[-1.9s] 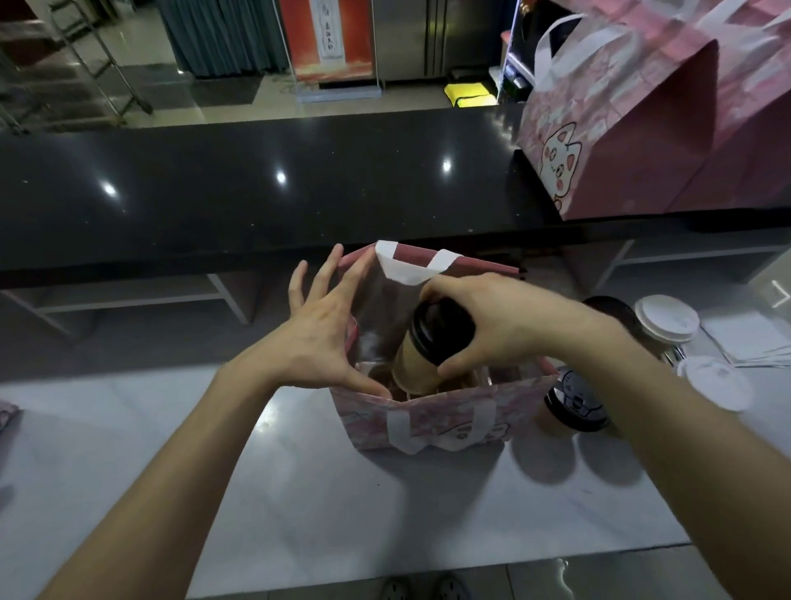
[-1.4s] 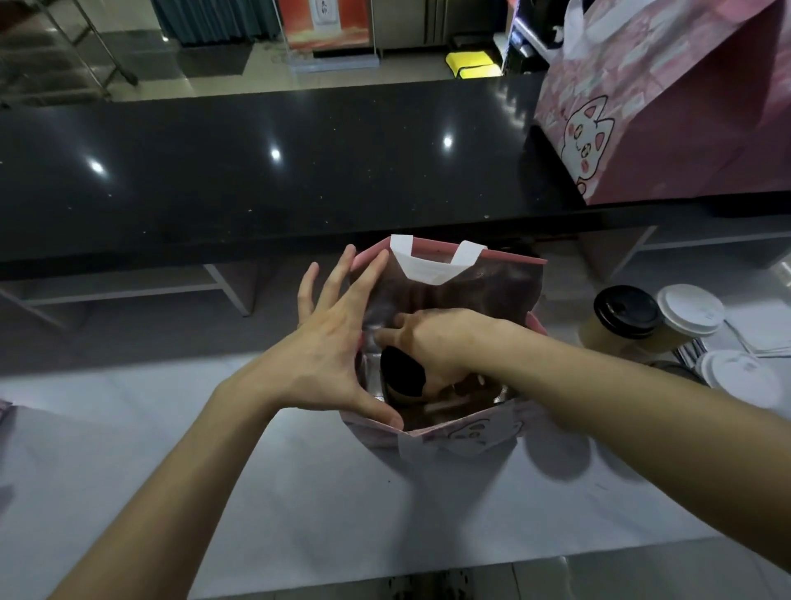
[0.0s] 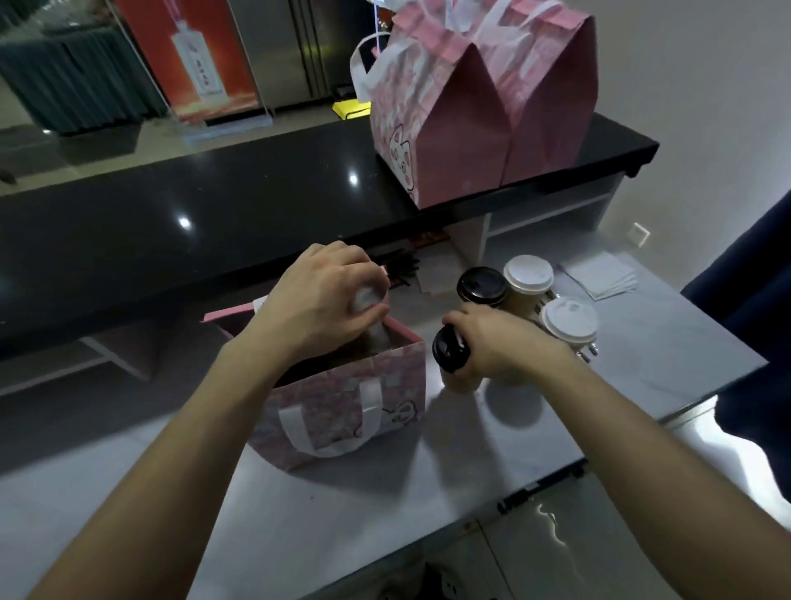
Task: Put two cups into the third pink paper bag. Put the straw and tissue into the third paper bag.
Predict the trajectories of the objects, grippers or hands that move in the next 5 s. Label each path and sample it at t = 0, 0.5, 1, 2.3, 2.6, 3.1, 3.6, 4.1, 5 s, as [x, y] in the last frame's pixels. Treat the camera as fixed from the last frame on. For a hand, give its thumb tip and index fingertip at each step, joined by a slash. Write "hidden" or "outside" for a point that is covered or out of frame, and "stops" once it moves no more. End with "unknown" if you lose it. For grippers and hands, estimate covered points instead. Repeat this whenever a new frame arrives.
brown paper cup with black lid: [457, 359] [347, 265] [325, 316] [350, 366] hidden hidden hidden hidden hidden
wrapped black straws: hidden hidden hidden hidden hidden hidden [555, 307] [557, 314] [609, 233]
left hand: [389, 303]/[386, 284] [280, 359]/[287, 350] [311, 403]/[295, 286] [315, 405]/[295, 274] [308, 349]/[302, 302] [461, 279]/[448, 253] [524, 290]/[504, 272] [551, 263]/[537, 250] [607, 260]/[603, 267]
right hand: [453, 378]/[453, 332] [331, 261]/[322, 209] [338, 345]/[306, 285] [362, 360]/[327, 324] [341, 321]/[331, 299] [558, 260]/[550, 253] [559, 313]/[570, 311] [566, 316]/[570, 317] [610, 232]/[611, 239]

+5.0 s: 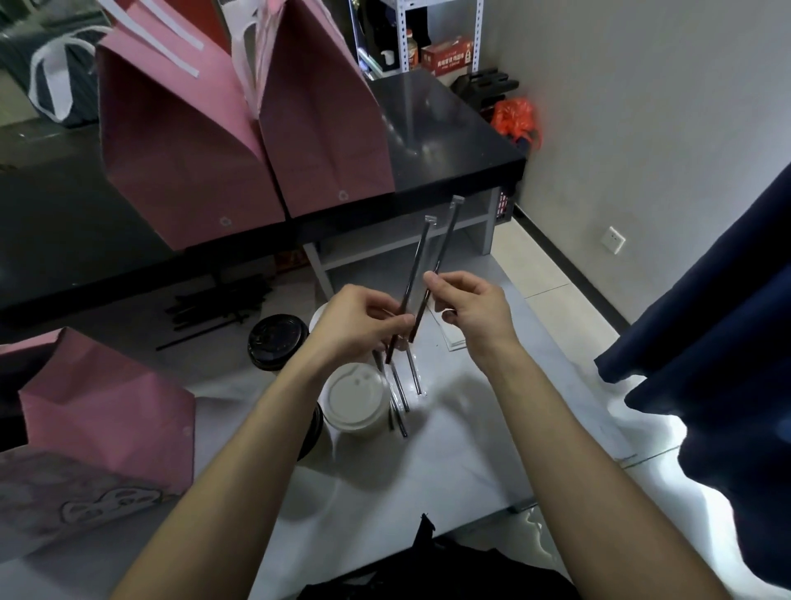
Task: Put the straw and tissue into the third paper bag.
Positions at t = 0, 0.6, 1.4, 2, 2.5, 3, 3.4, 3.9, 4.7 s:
wrapped black straws: [423, 280] [394, 266] [414, 256] [392, 266] [402, 244] [410, 240] [359, 245] outside outside
white tissues: [452, 327] [457, 311] [426, 300] [405, 303] [411, 304] [419, 257] [347, 247] outside outside
left hand: [413, 317]/[409, 325] [376, 295]/[384, 294] [414, 287]/[403, 293] [392, 298]/[380, 300] [390, 284]/[363, 292] [387, 267]/[386, 272] [347, 275]/[329, 271] outside outside
right hand: [424, 279]/[429, 287] [459, 314]/[469, 305] [453, 275]/[447, 281] [467, 287]/[466, 288] [412, 285]/[410, 291] [429, 257]/[426, 255] [355, 240]/[362, 244] outside outside

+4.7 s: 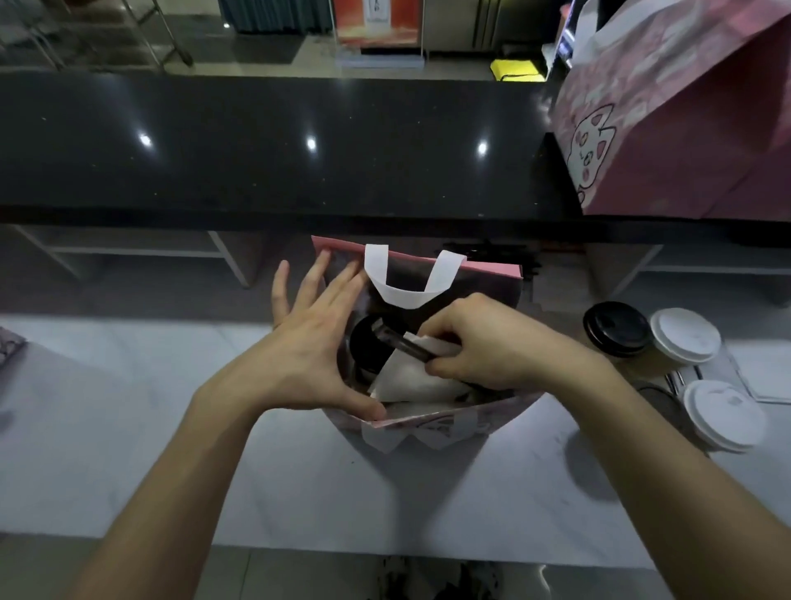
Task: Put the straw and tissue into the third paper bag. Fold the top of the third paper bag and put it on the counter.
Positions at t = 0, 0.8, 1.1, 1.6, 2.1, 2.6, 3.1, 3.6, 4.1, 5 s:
pink paper bag with cat print: [423, 365] [423, 365] [418, 357] [418, 353] stops
left hand: [388, 412]/[369, 258] [333, 387]/[318, 252] [341, 369]/[331, 239] [351, 341]/[363, 308] [354, 334]/[389, 234] [351, 293]/[333, 264] [339, 279]/[342, 260] [336, 276]/[339, 272] [358, 300]/[349, 282] [354, 375]/[338, 318]
right hand: [439, 362]/[448, 362] [506, 366]/[533, 276] [488, 394]/[522, 260] [483, 361]/[513, 242] [489, 346]/[496, 261] [485, 311]/[496, 263] [491, 303]/[495, 270] [500, 298]/[499, 278] [478, 302]/[500, 281] [489, 394]/[516, 350]

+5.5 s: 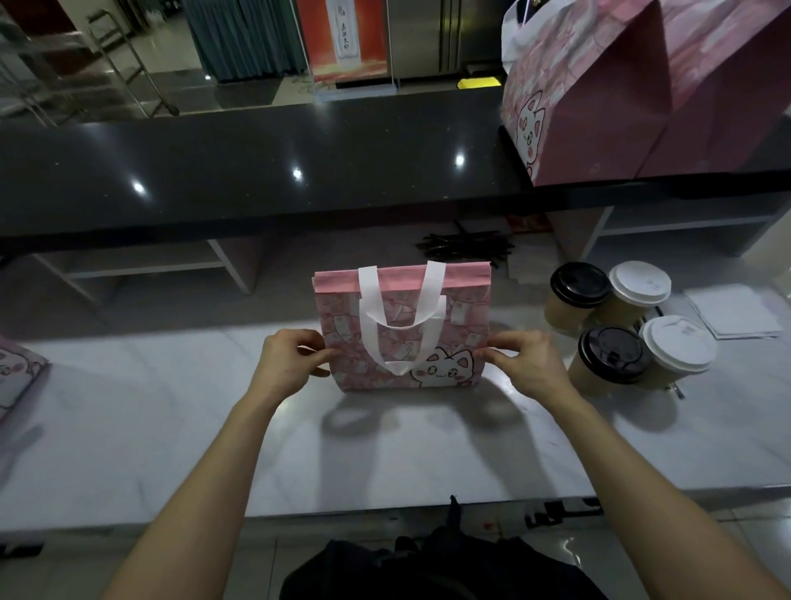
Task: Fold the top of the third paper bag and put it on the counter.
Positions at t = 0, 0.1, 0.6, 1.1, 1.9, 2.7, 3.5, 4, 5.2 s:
pink paper bag with cat print: [404, 328] [406, 326] [406, 328] [405, 330] [405, 327] [394, 336] [405, 334] [406, 323] [453, 127]
left hand: [336, 354]/[334, 348] [341, 352]/[332, 337] [339, 282]/[344, 276] [395, 289]/[392, 271] [371, 272]/[378, 241] [341, 261]/[336, 238] [403, 422]/[358, 332] [402, 420]/[365, 323] [454, 201]/[416, 102]
right hand: [476, 354]/[476, 345] [472, 348]/[476, 335] [452, 277]/[457, 274] [404, 295]/[415, 276] [427, 291]/[436, 239] [434, 328]/[449, 327] [420, 437]/[457, 327] [414, 427]/[460, 317] [495, 217]/[520, 153]

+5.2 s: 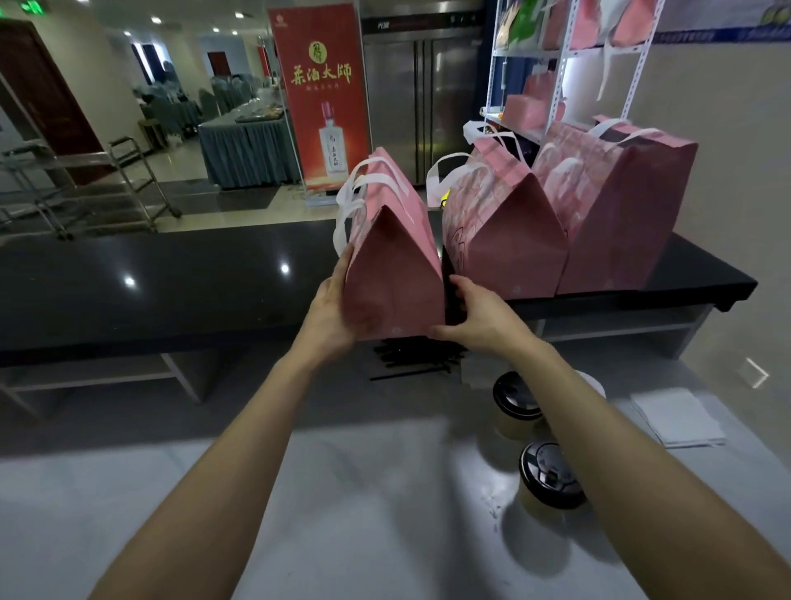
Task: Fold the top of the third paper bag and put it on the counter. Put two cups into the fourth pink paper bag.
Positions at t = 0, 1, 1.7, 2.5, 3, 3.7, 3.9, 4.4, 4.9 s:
pink paper bag with cat print: [391, 254] [412, 235] stops
pink paper bag with cat print: outside outside outside outside outside [289, 442] [356, 449] [385, 448] [385, 448]
brown paper cup with black lid: [518, 406] [518, 406] [518, 406] [518, 406] [518, 406] [518, 406] [518, 406] [514, 407] [504, 328]
left hand: [388, 321]/[350, 239] [384, 303]/[368, 246] [141, 513]/[138, 485] outside outside [198, 447]/[193, 417] [262, 439]/[267, 422] [310, 401]/[298, 393] [321, 438]/[316, 375]
right hand: [427, 334]/[450, 275] [433, 426]/[442, 388] [247, 479]/[256, 440] outside outside [391, 399]/[388, 397] [448, 421]/[448, 421] [508, 412]/[517, 365] [489, 324]/[522, 288]

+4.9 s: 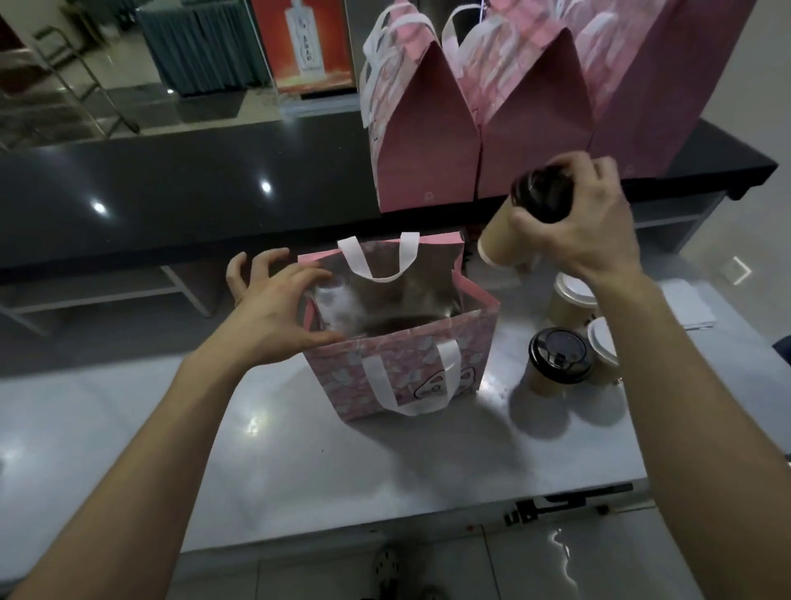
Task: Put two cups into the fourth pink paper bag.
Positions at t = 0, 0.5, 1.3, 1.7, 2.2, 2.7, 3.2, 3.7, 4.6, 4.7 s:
brown paper cup with black lid: [525, 216] [383, 327] [367, 349] [365, 336] [375, 339] stops
brown paper cup with black lid: [555, 362] [555, 362] [555, 362] [555, 362] [555, 362] [555, 280] [434, 273] [405, 306] [426, 327] [424, 330]
left hand: [343, 335]/[331, 277] [352, 366]/[331, 254] [357, 363]/[339, 248] [350, 330]/[345, 264] [471, 281]/[473, 259] [436, 292]/[440, 283] [389, 346]/[383, 265] [403, 360]/[381, 240] stops
right hand: [513, 211]/[548, 171] [378, 347]/[365, 293] [376, 365]/[343, 322] [366, 351]/[348, 314] [548, 309]/[525, 286] [541, 293]/[532, 246] [424, 292]/[406, 236] [411, 328]/[375, 262] [438, 345]/[394, 285] [438, 352]/[393, 293]

